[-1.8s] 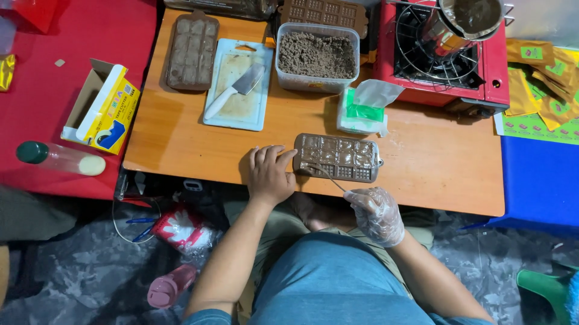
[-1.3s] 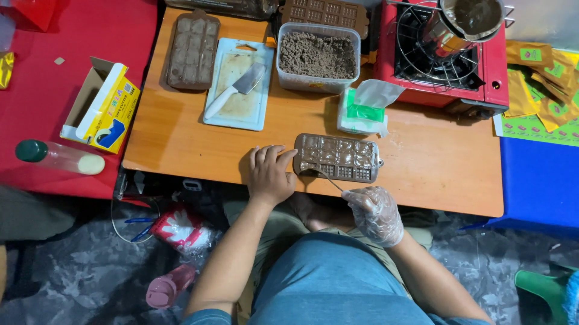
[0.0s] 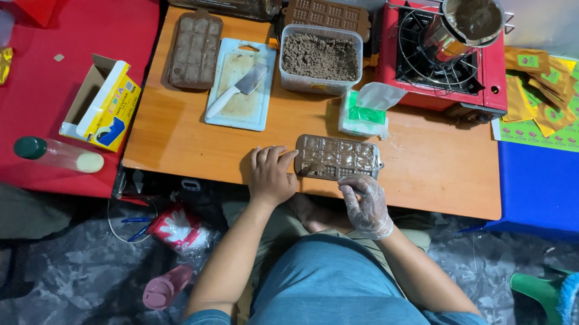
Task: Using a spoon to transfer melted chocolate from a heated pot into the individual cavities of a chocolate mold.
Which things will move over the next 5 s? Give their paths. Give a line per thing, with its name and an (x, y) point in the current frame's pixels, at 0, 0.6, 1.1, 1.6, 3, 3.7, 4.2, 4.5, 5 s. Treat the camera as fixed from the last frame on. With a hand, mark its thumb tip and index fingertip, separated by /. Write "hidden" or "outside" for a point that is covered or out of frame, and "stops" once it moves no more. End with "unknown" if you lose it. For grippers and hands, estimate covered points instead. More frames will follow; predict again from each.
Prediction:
metal spoon: (329, 177) (329, 174) (336, 177) (342, 178) (336, 180) (330, 178) (329, 178) (334, 181) (344, 183)
right hand: (345, 187)/(343, 182) (341, 180)/(338, 180) (351, 184)/(349, 183) (359, 185)/(357, 184) (352, 190)/(350, 188) (342, 183)/(340, 181) (340, 185)/(339, 184) (349, 191)/(348, 189) (360, 192)/(357, 189)

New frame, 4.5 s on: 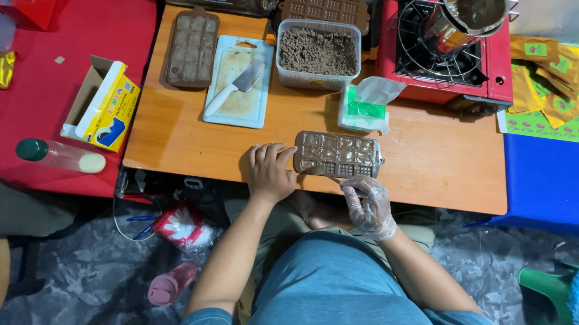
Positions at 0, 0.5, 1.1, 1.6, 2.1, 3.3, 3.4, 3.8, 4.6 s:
metal spoon: (332, 178) (343, 179) (329, 174) (343, 171) (346, 170) (501, 12) (499, 12) (505, 11) (508, 10)
right hand: (347, 187)/(346, 185) (359, 188)/(356, 185) (344, 180)/(341, 177) (361, 182)/(357, 180) (370, 174)/(359, 173) outside/(507, 4) (509, 1)/(500, 7) outside (534, 22)/(527, 19)

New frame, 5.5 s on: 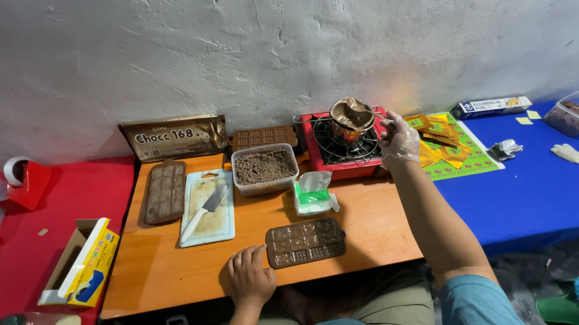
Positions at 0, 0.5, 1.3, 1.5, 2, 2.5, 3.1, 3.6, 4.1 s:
metal spoon: (370, 111) (335, 198) (301, 258) (301, 259) (299, 260) (300, 261) (314, 259) (323, 252) (319, 257)
right hand: (396, 116)/(388, 115) (369, 193)/(357, 192) (316, 257)/(309, 256) (314, 259)/(307, 258) (314, 262)/(307, 258) (314, 262)/(307, 258) (330, 259)/(322, 256) (351, 247)/(341, 247) (341, 255)/(332, 254)

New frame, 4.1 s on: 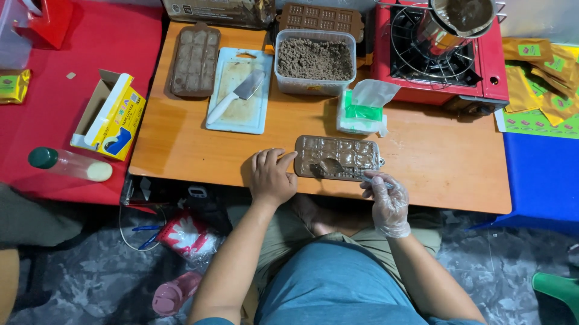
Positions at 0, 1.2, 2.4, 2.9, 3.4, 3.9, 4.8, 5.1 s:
metal spoon: (352, 173) (335, 179) (346, 182) (350, 182) stops
right hand: (377, 178)/(366, 174) (355, 182)/(346, 178) (362, 198)/(360, 188) (364, 198)/(362, 190) (367, 197)/(364, 189) (364, 198)/(362, 192) (370, 194)/(369, 189) (370, 194)/(368, 189)

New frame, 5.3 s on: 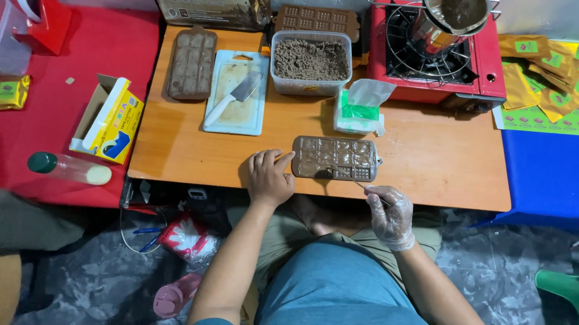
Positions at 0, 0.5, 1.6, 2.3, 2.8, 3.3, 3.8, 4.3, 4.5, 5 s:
metal spoon: (351, 181) (350, 179) (348, 180) (351, 183) (352, 182) (357, 180) (361, 180) (374, 173) (377, 172) (414, 143)
right hand: (370, 193)/(367, 189) (373, 193)/(370, 189) (368, 191)/(364, 188) (373, 194)/(368, 192) (375, 195)/(372, 192) (378, 193)/(373, 190) (384, 191)/(378, 186) (408, 180)/(397, 178) (408, 177)/(397, 177) (445, 151)/(435, 152)

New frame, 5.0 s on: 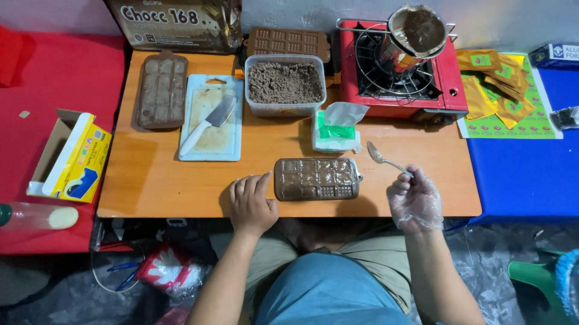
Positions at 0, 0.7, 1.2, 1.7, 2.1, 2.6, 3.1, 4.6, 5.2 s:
metal spoon: (391, 162) (447, 26) (449, 24) (438, 41) (451, 30) (345, 71) (296, 84) (297, 92) (314, 84)
right hand: (420, 170)/(411, 171) (465, 26)/(459, 25) (459, 19)/(454, 24) (448, 27)/(444, 27) (488, 29)/(475, 28) (384, 77)/(374, 78) (299, 86)/(298, 83) (310, 86)/(304, 83) (330, 77)/(321, 74)

